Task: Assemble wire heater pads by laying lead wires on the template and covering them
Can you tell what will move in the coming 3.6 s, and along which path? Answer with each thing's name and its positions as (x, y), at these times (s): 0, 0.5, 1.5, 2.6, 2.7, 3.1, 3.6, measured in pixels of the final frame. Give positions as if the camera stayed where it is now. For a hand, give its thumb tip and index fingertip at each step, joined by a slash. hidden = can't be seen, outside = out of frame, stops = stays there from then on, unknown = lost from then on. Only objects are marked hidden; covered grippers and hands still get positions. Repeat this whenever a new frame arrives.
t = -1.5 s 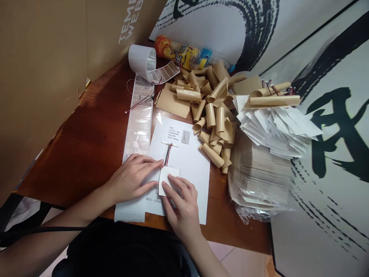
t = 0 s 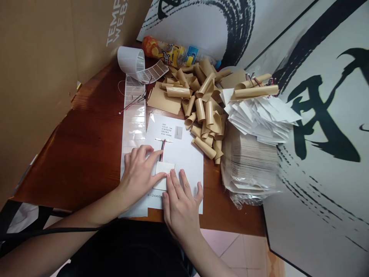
white folding heater pad cover: (164, 175) (164, 175) (164, 175) (164, 179) (164, 180) (166, 180) (173, 177)
red and black lead wire: (163, 150) (163, 150) (169, 153) (166, 162) (167, 165) (177, 167) (186, 154)
left hand: (163, 171)/(162, 154) (159, 156)/(159, 143) (175, 157)/(157, 168) (166, 170)/(161, 172) (166, 170)/(162, 173) (171, 178)/(163, 181) (173, 176)/(166, 186)
right hand: (168, 191)/(166, 174) (170, 192)/(167, 178) (173, 186)/(179, 172) (171, 166)/(168, 172) (171, 167)/(169, 173) (174, 169)/(173, 174) (183, 167)/(180, 168)

